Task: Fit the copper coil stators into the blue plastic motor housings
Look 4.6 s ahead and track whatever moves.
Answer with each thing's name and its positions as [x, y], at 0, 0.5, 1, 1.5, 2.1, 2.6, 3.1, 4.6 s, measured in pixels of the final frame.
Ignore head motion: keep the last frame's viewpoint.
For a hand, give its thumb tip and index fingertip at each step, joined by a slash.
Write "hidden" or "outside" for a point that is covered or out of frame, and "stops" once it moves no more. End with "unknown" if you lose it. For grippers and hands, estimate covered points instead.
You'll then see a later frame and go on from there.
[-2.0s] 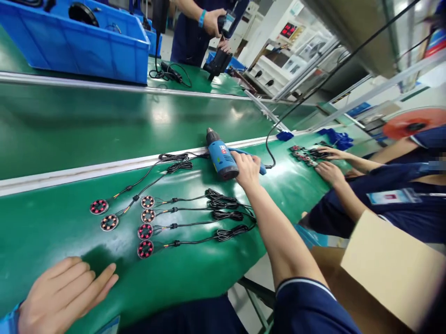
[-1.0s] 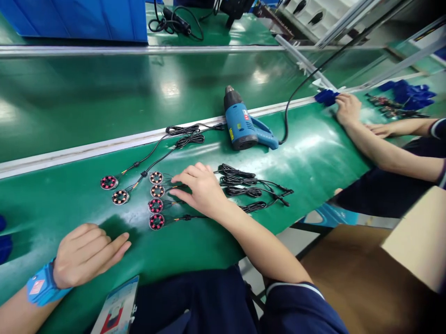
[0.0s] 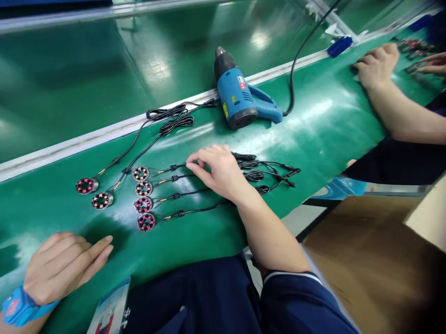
red coil stator with black cable: [87, 186] [87, 186] [87, 186] [87, 186] [88, 185] [91, 189] [97, 193] [140, 143]
copper coil stator with black cable: [102, 200] [103, 200] [112, 199] [108, 200] [111, 207] [111, 207] [111, 207] [143, 158]
left hand: [105, 243]/[107, 241] [105, 215]/[100, 208] [110, 204]/[107, 199] [104, 203]/[93, 207] [104, 203]/[83, 187] [92, 193]/[74, 176] [100, 197]/[90, 183] [142, 162]/[147, 158]
right hand: [189, 164]/[190, 166] [174, 168]/[168, 169] [129, 190]/[110, 184] [103, 191]/[109, 193] [104, 152]/[97, 158] [104, 189]/[100, 184] [93, 176]/[90, 178] [251, 142]/[243, 130]

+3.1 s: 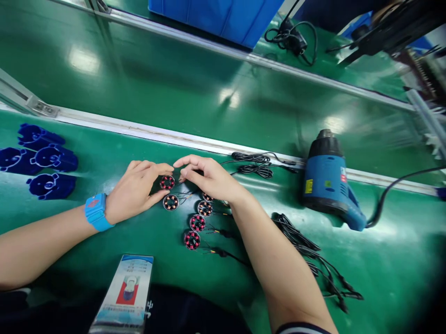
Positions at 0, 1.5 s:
red coil stator with black cable: [167, 182] [223, 165]
copper coil stator with black cable: [171, 202] [218, 179]
left hand: [169, 189]/[171, 173] [222, 185]/[221, 180]
right hand: [181, 172]/[175, 170] [328, 233]/[322, 216]

